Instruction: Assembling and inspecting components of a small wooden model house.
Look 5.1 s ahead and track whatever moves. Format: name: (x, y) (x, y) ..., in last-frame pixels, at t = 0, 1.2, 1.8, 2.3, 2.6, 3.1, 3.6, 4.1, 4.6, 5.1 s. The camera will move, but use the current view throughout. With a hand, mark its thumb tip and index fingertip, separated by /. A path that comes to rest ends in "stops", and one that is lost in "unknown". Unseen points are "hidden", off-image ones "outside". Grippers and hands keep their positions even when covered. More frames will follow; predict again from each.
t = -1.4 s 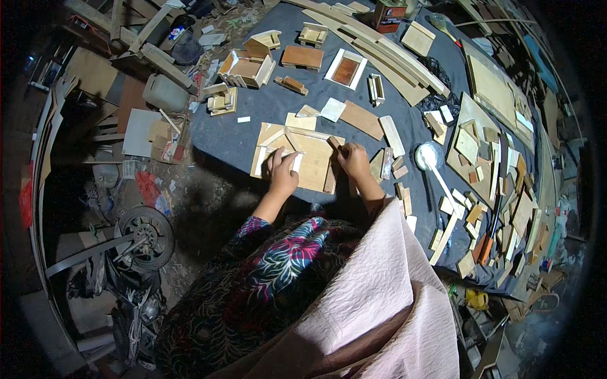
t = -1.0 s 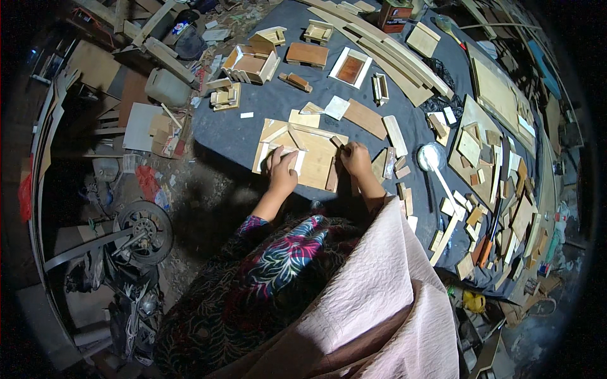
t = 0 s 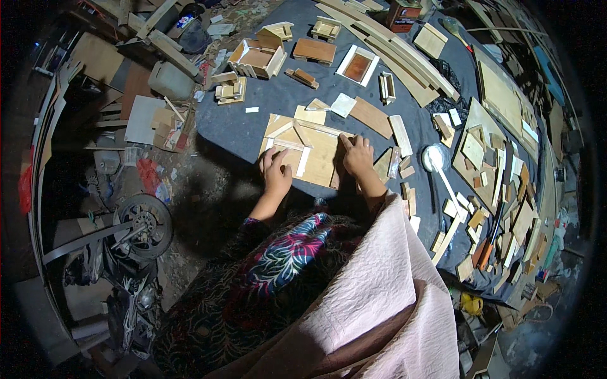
plywood panel with house-shaped trim: (303, 151) (305, 150) (307, 152) (302, 139) (382, 139) (446, 215) (447, 246) (452, 242) (456, 252) (455, 265)
left hand: (288, 167)/(285, 151) (262, 168)/(257, 165) (252, 166)/(257, 166) (246, 159)/(249, 147) (300, 129)/(311, 117) (413, 206)/(417, 200) (428, 260)/(428, 248) (425, 242)/(429, 232) (428, 253)/(432, 240) (430, 276)/(431, 264)
right hand: (350, 151)/(343, 136) (348, 183)/(342, 175) (350, 180)/(351, 177) (350, 171)/(347, 166) (410, 205)/(411, 193) (446, 262)/(446, 252) (447, 277)/(446, 269) outside/(421, 377) (505, 373)/(505, 363) (515, 231)/(517, 232)

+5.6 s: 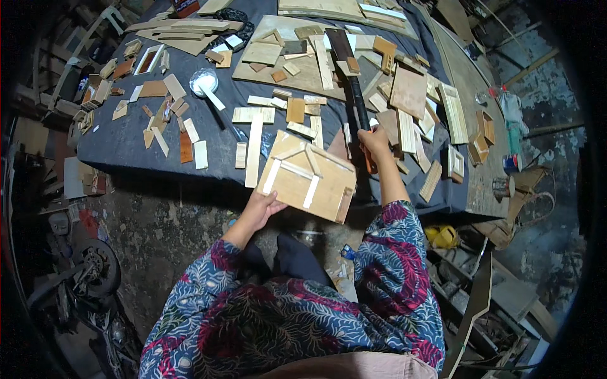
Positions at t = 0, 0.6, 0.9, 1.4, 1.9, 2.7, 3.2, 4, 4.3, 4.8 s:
hand saw with orange and black handle: (356, 93) (393, 98) (398, 156) (389, 176) (360, 192) (346, 196) (345, 197) stops
left hand: (275, 192)/(278, 181) (279, 183)/(277, 172) (278, 180)/(275, 171) (277, 188)/(272, 181) (297, 194)/(292, 177) (334, 187)/(333, 162) (329, 187)/(328, 167) (282, 199)/(283, 201) (280, 202)/(281, 206) (332, 167)/(320, 138)
right hand: (360, 132)/(366, 133) (381, 169)/(389, 164) (369, 210)/(377, 206) (370, 214)/(373, 214) (358, 230)/(363, 230) (349, 229)/(355, 231) (347, 231)/(353, 233) (345, 234)/(351, 237) stops

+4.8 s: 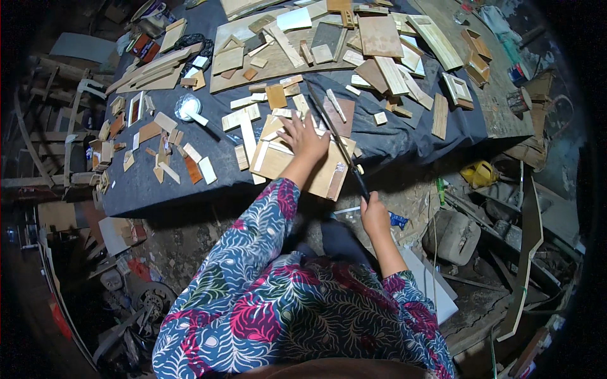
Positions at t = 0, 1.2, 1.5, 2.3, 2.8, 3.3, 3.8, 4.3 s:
hand saw with orange and black handle: (350, 163) (351, 159) (372, 163) (385, 168) (385, 168) (385, 169) (381, 140) (362, 89)
left hand: (329, 136)/(306, 113) (333, 139)/(316, 116) (301, 126)/(292, 113) (311, 142)/(306, 125) (334, 152)/(329, 130) (335, 156)/(330, 133) (335, 135)/(328, 130) (315, 162)/(317, 165)
right hand: (363, 199)/(372, 199) (368, 201)/(376, 201) (378, 201)/(384, 204) (388, 203)/(393, 208) unknown

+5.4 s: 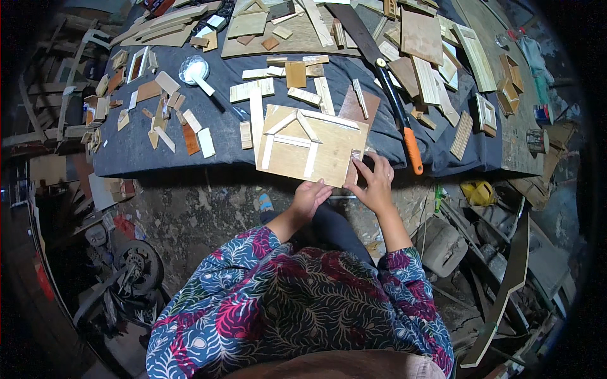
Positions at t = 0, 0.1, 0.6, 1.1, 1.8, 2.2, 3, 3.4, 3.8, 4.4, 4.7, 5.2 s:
right hand: (349, 186)/(358, 161) (349, 185)/(358, 160) (348, 185)/(359, 157) (347, 185)/(358, 157) (348, 182)/(360, 157) (369, 151)/(373, 139) (372, 160)/(375, 156) (351, 130)/(352, 118) (348, 126)/(345, 118) (337, 122)/(332, 117) (337, 121)/(333, 117) (374, 134)/(372, 127)

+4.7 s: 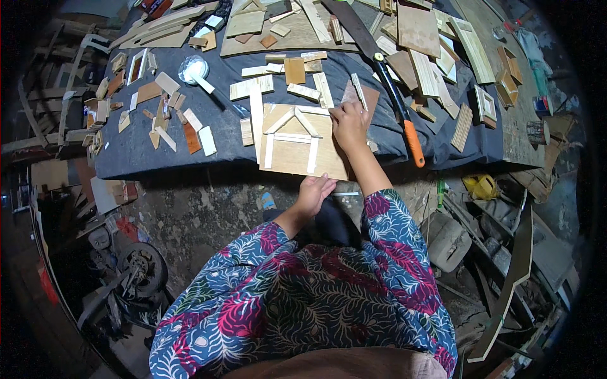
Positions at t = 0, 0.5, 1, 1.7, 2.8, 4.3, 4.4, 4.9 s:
plywood panel with house-shaped trim: (312, 142) (315, 142) (314, 142) (313, 142) (157, 200) (144, 162) stops
left hand: (326, 174)/(331, 172) (325, 173)/(331, 171) (325, 173)/(331, 172) (323, 171)/(330, 168) (171, 216)/(177, 208) (151, 178)/(156, 172) stops
right hand: (337, 116)/(333, 112) (375, 128)/(372, 121) (368, 130)/(362, 120) (361, 168)/(360, 163) (230, 139)/(233, 132) (174, 117)/(178, 114) (168, 121)/(173, 118) (169, 130)/(174, 128)

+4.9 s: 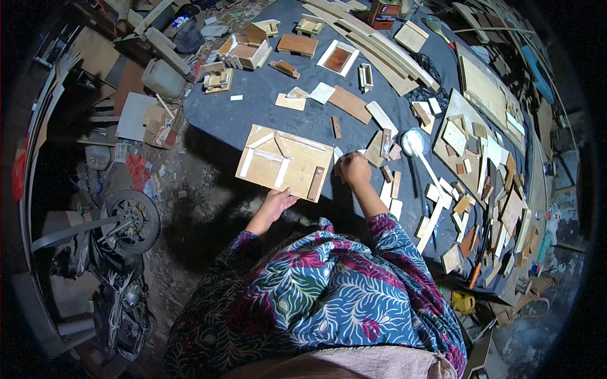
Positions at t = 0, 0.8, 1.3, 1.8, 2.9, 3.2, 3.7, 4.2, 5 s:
short brown wood strip: (336, 127) (338, 124) (316, 154) (294, 183) (300, 182) stops
long white glue applicator stick: (427, 168) (427, 168) (427, 168) (427, 168) (427, 168) (427, 168) (427, 168) (427, 168) (436, 160)
right hand: (345, 160)/(348, 161) (349, 138)/(351, 133) (316, 160)/(318, 155) (333, 171)/(336, 171) (348, 202)/(350, 201) (351, 202)/(352, 201) (358, 204)/(358, 203) (372, 218)/(372, 217) (440, 163)/(438, 162)

